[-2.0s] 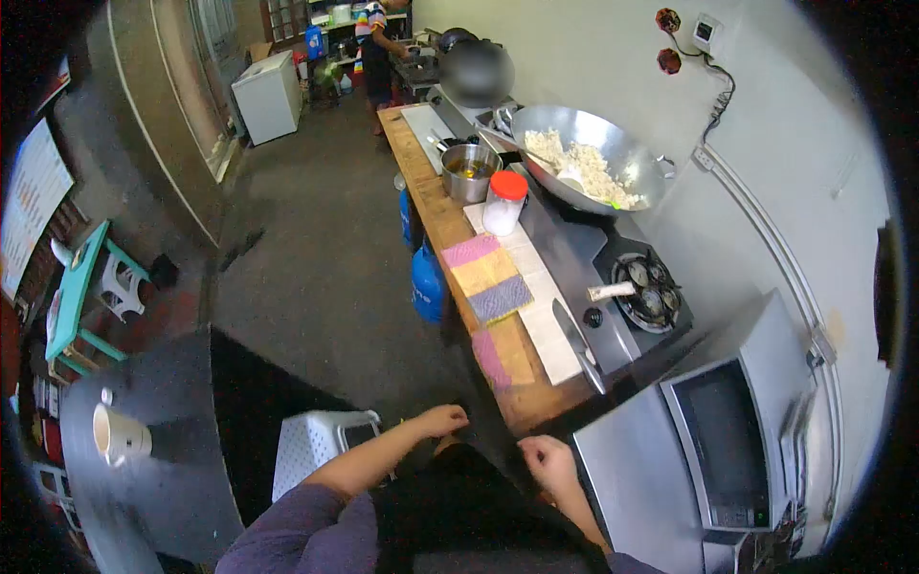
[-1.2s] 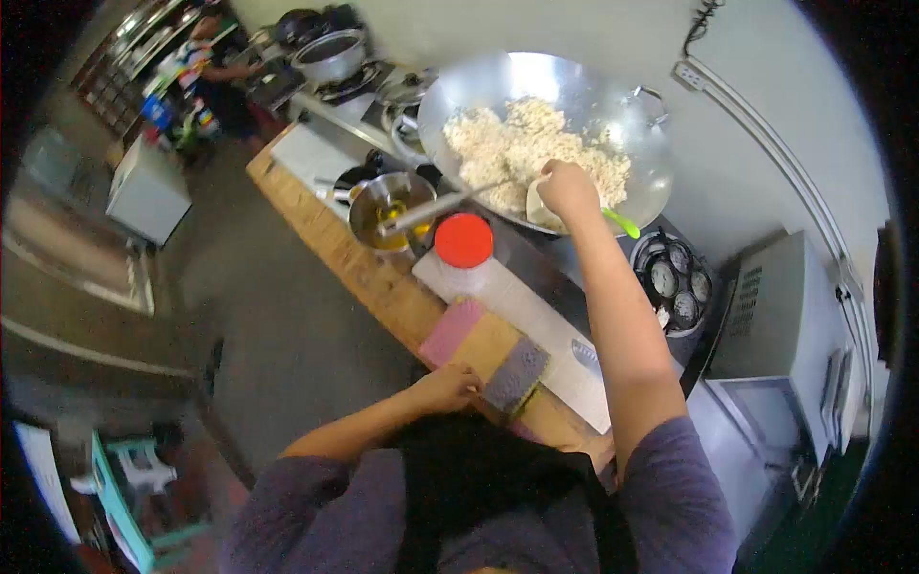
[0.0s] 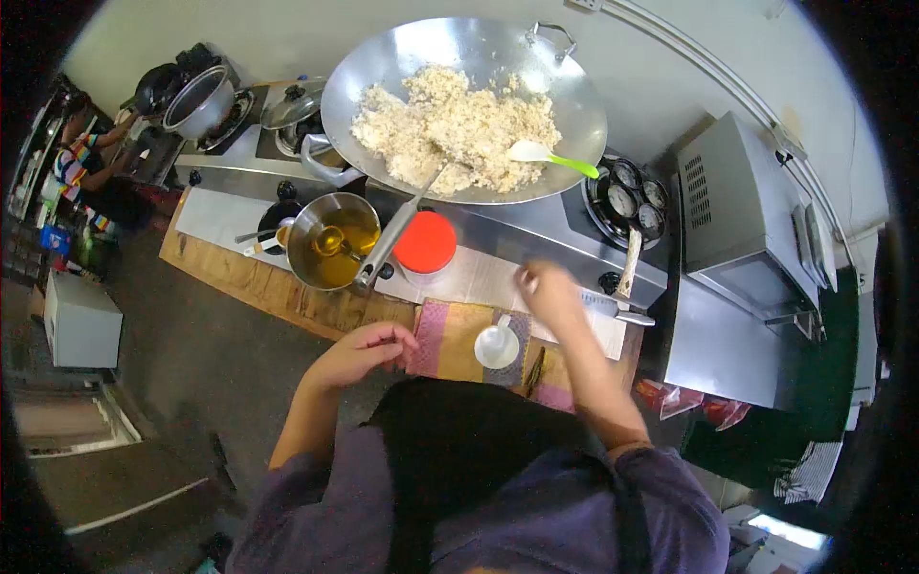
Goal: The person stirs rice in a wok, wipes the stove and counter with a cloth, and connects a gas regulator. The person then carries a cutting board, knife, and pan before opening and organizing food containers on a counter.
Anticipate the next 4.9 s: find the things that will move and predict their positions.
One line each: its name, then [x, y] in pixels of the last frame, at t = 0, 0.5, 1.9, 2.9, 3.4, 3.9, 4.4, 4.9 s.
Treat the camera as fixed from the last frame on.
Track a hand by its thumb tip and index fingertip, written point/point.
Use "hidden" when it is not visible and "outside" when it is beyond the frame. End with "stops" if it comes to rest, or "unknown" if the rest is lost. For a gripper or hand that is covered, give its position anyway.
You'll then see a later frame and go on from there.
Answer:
white rice paddle with green handle: [550, 158] [547, 147] [497, 117] [464, 131] [484, 145] [493, 148] [554, 129] [525, 112]
long metal spatula: [412, 208] [412, 208] [410, 207] [426, 212] [422, 208] [430, 212] [442, 200] [456, 208]
left hand: [402, 349]/[414, 347] [301, 244]/[312, 238] [396, 301]/[392, 261] [411, 301]/[408, 258] [408, 302]/[408, 259] [413, 305]/[411, 263] [398, 295]/[393, 253] [410, 298]/[408, 256]
right hand: [520, 276]/[527, 275] [569, 148]/[569, 144] [531, 146]/[515, 125] [500, 157]/[475, 132] [530, 166]/[505, 149] [543, 169]/[526, 160] [586, 160]/[571, 138] [547, 136]/[541, 123]

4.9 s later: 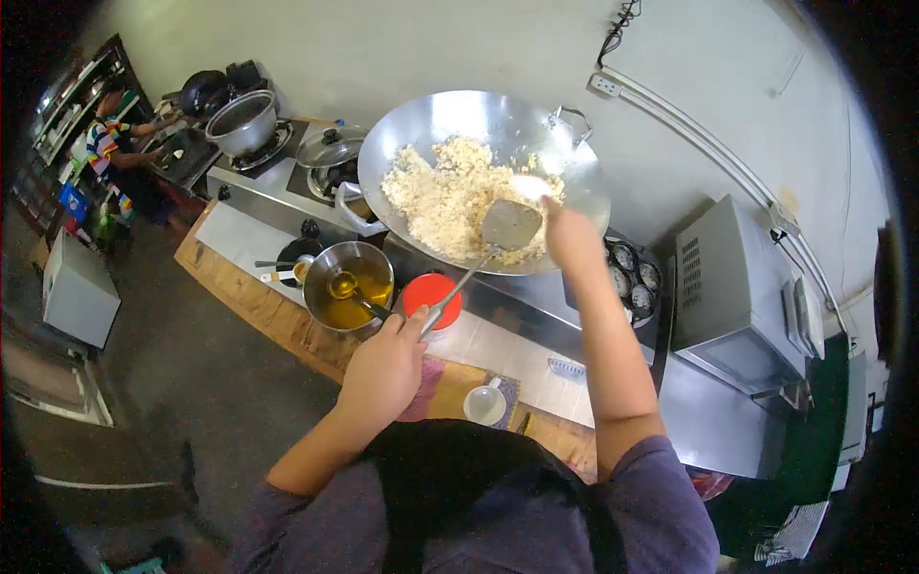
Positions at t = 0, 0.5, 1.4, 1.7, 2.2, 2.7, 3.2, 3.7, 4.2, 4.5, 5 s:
white rice paddle with green handle: [538, 194] [593, 262] [563, 277] [534, 257] [462, 228] [443, 241] [459, 200] [501, 241] [551, 174] [540, 192] [555, 174]
long metal spatula: [470, 274] [407, 354] [430, 396] [429, 390] [418, 390] stops
left hand: [420, 346]/[423, 310] [304, 438]/[309, 402] [369, 441]/[374, 422] [362, 414]/[365, 399] [363, 421]/[366, 400] [308, 196]/[312, 195] [345, 190]/[352, 197] [337, 184]/[347, 195] stops
right hand: [555, 218]/[551, 205] [594, 298]/[601, 282] [575, 308]/[578, 289] [555, 267]/[549, 254] [481, 231]/[476, 228] [466, 241]/[462, 234] [483, 201]/[481, 196] [524, 247]/[518, 245] [570, 171]/[579, 169] [547, 189]/[559, 192] [565, 172]/[579, 173]

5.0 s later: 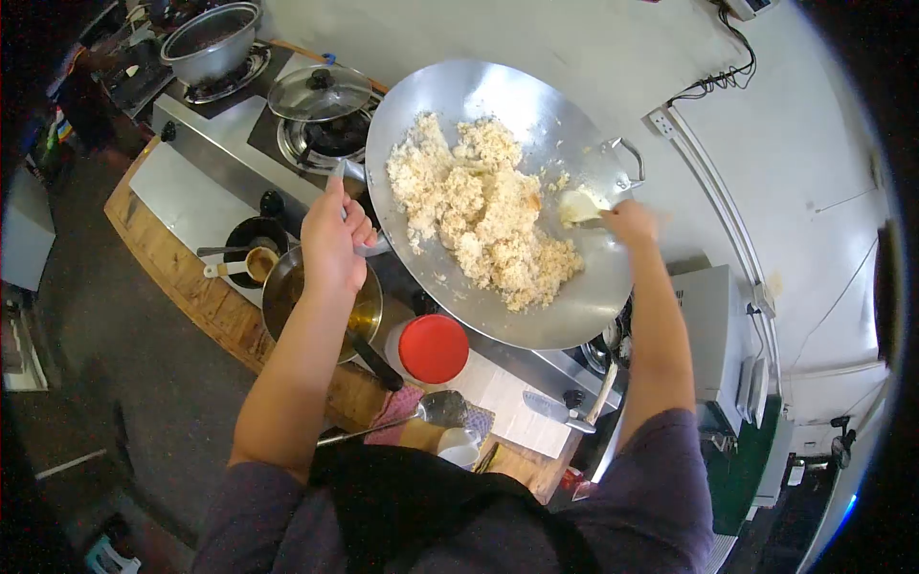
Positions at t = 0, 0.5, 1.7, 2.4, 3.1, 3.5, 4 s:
white rice paddle with green handle: [589, 210] [579, 161] [431, 168] [465, 227] [540, 231] [570, 252] [588, 290]
left hand: [333, 177]/[345, 201] [331, 178]/[345, 202] [333, 180]/[347, 204] [335, 188]/[349, 213] [335, 197]/[352, 222] [336, 193]/[350, 219] [337, 189]/[349, 215]
right hand: [603, 214]/[614, 217] [593, 165]/[604, 167] [476, 156]/[458, 149] [506, 238]/[515, 243] [555, 243]/[569, 262] [579, 265]/[591, 263] [608, 280]/[620, 289]

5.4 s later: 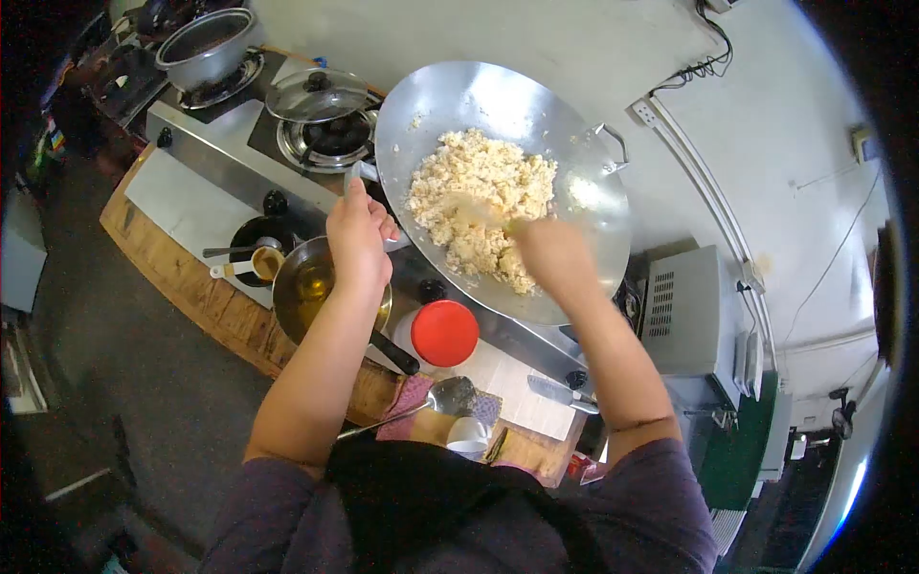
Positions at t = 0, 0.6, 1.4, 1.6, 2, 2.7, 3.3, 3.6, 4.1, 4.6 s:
white rice paddle with green handle: [490, 217] [541, 176] [486, 210] [489, 233] [495, 239] [572, 280] [563, 243] [574, 218] [549, 120] [468, 134]
right hand: [527, 239]/[528, 245] [554, 194]/[558, 195] [527, 227]/[528, 234] [523, 244]/[526, 248] [527, 261]/[528, 267] [597, 276]/[603, 279] [588, 250]/[589, 242] [607, 224]/[605, 215] [568, 123]/[568, 121] [494, 130]/[496, 129]

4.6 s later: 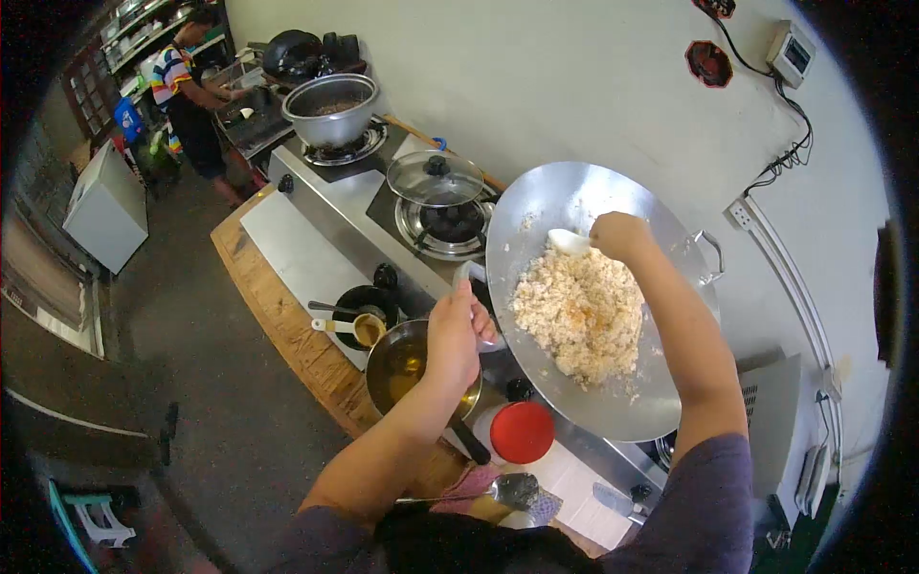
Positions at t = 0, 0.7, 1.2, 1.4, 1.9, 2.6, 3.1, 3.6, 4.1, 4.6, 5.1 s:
white mug: [517, 521] [517, 521] [517, 521] [517, 521] [517, 521] [515, 534] [657, 497] [681, 310] [643, 341] [651, 347] [651, 347]
white rice paddle with green handle: [574, 241] [548, 284] [591, 320] [620, 391] [655, 469] [526, 522] [676, 513] [674, 321] [630, 332] stops
long metal spatula: [471, 497] [471, 497] [471, 497] [471, 497] [472, 489] [428, 528] [565, 233] [582, 236] [572, 238] [540, 242] [540, 242]
pink, yellow and gray striped cloth: [494, 504] [494, 504] [494, 504] [494, 504] [494, 504] [494, 504] [494, 504] [494, 504] [494, 504] [502, 501] [461, 503]
left hand: [461, 281]/[471, 304] [464, 280]/[475, 302] [440, 314]/[456, 308] [364, 439]/[383, 440] [406, 514]/[405, 498] outside [492, 262]/[490, 248] [539, 252]/[535, 244] [527, 254]/[522, 241] [436, 503]/[443, 496] [439, 494]/[450, 479]
right hand: [598, 239]/[600, 238] [570, 277]/[576, 278] [617, 332]/[621, 338] [639, 401]/[648, 397] [631, 495]/[633, 496] [536, 545]/[542, 536] [658, 540]/[667, 542] [685, 353]/[694, 350] [644, 321]/[646, 320] [540, 529]/[561, 514] [528, 549]/[527, 539]

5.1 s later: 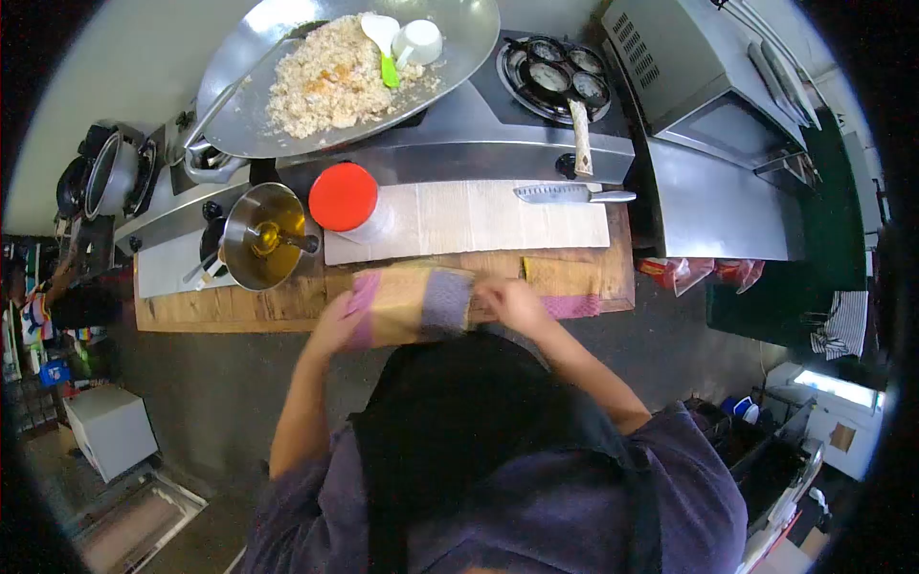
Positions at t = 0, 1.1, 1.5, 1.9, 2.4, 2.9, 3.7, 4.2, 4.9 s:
pink, yellow and gray striped cloth: [408, 306] [326, 362] [315, 419] [309, 461] hidden hidden [322, 463] [332, 479] [359, 488]
folded yellow and pink cloth: [563, 286] [582, 278] [424, 295] [483, 284] [380, 316] [369, 341] [302, 326] [262, 357] [251, 312]
left hand: [362, 312]/[363, 292] [320, 384]/[297, 386] [313, 494]/[301, 481] [292, 480]/[286, 477] [299, 477]/[296, 475] [300, 478]/[300, 477] [297, 475]/[301, 476] [301, 480]/[305, 482] [329, 488]/[339, 490]
right hand: [488, 298]/[479, 289] [597, 273]/[616, 250] [408, 299]/[413, 296] [493, 283]/[497, 271] [393, 316]/[387, 308] [384, 328]/[373, 324] [308, 333]/[303, 326] [260, 356]/[258, 345] [249, 325]/[247, 304]

